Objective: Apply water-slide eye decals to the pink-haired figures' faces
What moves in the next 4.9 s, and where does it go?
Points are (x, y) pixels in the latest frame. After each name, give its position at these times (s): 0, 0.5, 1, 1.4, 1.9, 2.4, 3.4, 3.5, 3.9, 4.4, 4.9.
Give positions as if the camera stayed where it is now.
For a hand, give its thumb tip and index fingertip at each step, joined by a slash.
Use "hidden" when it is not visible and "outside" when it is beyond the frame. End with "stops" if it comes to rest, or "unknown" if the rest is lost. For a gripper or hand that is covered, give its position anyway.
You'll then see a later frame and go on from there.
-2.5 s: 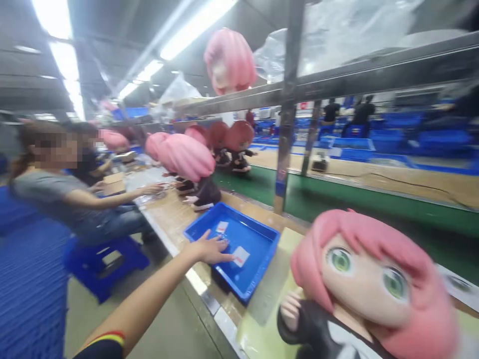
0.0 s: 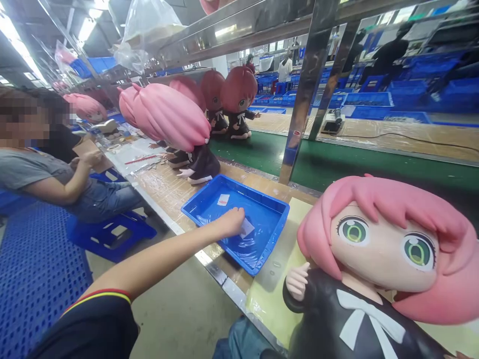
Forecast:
white mouth-decal backing paper: (245, 227) (246, 222) (261, 208) (262, 210) (332, 218) outside (414, 271) (416, 271) (446, 283) outside hidden
red mouth decal: hidden hidden (260, 210) (283, 213) (331, 218) outside (409, 272) (406, 271) (410, 272) (394, 261) (394, 261)
left hand: (246, 228)/(243, 219) (253, 221)/(248, 220) (261, 204)/(258, 194) (268, 201)/(259, 190) (280, 219)/(277, 216) (308, 232)/(314, 235) (381, 276)/(414, 268) (379, 276)/(409, 267) (379, 277)/(409, 265) (332, 236)/(351, 226) (344, 232)/(363, 226)

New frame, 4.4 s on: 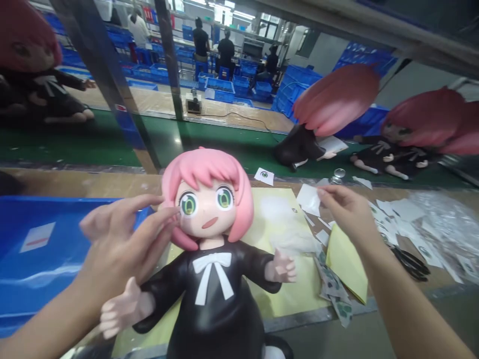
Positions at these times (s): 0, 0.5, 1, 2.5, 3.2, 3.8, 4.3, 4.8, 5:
red mouth decal: (210, 222) (210, 222) (232, 225) (230, 226) (230, 227) (230, 227) (231, 233) (227, 234) (228, 234)
left hand: (166, 229)/(176, 212) (172, 220)/(180, 208) (184, 216)/(187, 204) (176, 219)/(179, 210) (185, 223)/(181, 203) (196, 218)/(194, 204) (190, 221)/(194, 213) stops
right hand: (312, 188)/(310, 191) (283, 201)/(277, 193) (242, 223)/(225, 213) (235, 227)/(224, 217) (238, 231)/(227, 215) (254, 237)/(247, 225) (242, 232)/(231, 226) (239, 234)/(227, 229) (245, 235)/(229, 226)

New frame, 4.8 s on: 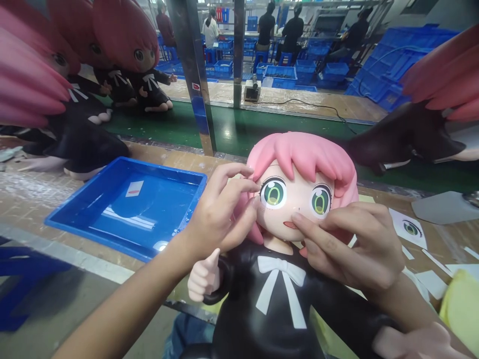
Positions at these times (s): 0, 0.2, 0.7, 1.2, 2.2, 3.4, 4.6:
left hand: (251, 201)/(259, 192) (251, 201)/(260, 192) (257, 201)/(264, 193) (256, 201)/(263, 192) (255, 201)/(261, 193) (256, 202)/(263, 195) (221, 212)/(226, 220)
right hand: (310, 229)/(296, 219) (317, 233)/(303, 214) (306, 222)/(293, 210) (320, 236)/(307, 222) (308, 232)/(297, 214) (303, 222)/(294, 210) (314, 233)/(300, 221)

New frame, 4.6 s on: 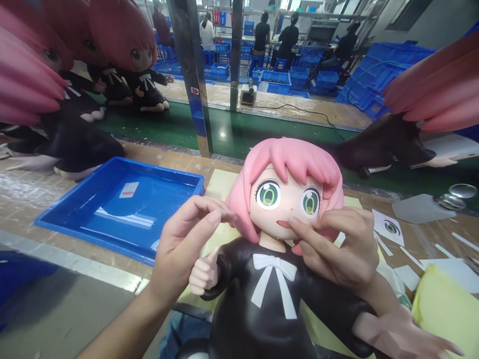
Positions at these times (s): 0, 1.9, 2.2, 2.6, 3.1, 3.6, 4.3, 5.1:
pink-haired figure in black dress: (275, 257) (275, 257) (270, 259) (275, 265) stops
left hand: (219, 211)/(224, 219) (212, 207)/(217, 217) (214, 203)/(214, 213) (221, 241)/(232, 253) (224, 237)/(230, 266) (225, 242)/(230, 269) stops
right hand: (304, 231)/(291, 220) (403, 248)/(395, 225) (417, 326)/(372, 309) (423, 331)/(381, 323) (326, 231)/(311, 217) (306, 227)/(294, 217) (318, 237)/(308, 234) (303, 233)/(291, 226)

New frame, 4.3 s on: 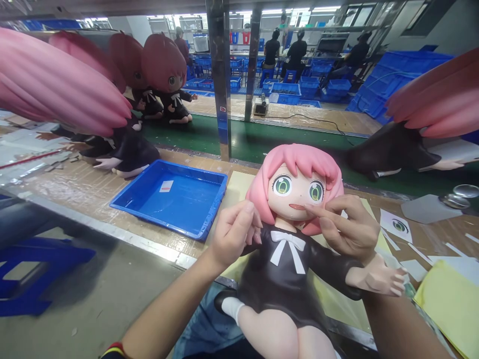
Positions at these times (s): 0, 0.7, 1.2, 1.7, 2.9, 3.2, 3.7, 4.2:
white wiping cloth: (352, 248) (352, 248) (352, 248) (352, 248) (352, 248) (352, 248) (350, 244) outside
left hand: (258, 203)/(257, 229) (257, 204)/(258, 230) (257, 203)/(257, 230) (258, 205)/(259, 221) (310, 193)/(283, 149) (304, 188)/(275, 147) (301, 185)/(273, 146) (302, 183)/(277, 143)
right hand: (322, 215)/(313, 205) (311, 213)/(301, 203) (367, 212)/(349, 197) (426, 243)/(360, 230) (411, 248)/(388, 237) (387, 267)/(386, 266) (349, 237)/(350, 242) outside/(461, 242)

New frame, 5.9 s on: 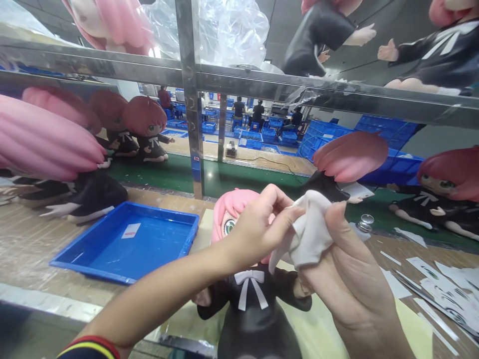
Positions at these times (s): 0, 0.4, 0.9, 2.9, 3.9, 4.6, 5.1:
pink-haired figure in black dress: (249, 275) (249, 275) (245, 280) (251, 296) stops
white wiping cloth: (307, 231) (335, 223) (318, 242) (282, 259) (291, 264) (299, 251) (297, 251)
left hand: (304, 207)/(286, 216) (309, 275)/(309, 281) (214, 271)/(220, 284) (267, 248)/(242, 199) (261, 229)/(245, 200) (234, 250)/(241, 239) (248, 274)/(260, 265)
right hand: (336, 200)/(300, 199) (365, 189)/(355, 197) (308, 248)/(301, 237) (272, 276)/(272, 271) (284, 271)/(276, 266) (278, 252)/(285, 253) (280, 252)/(285, 251)

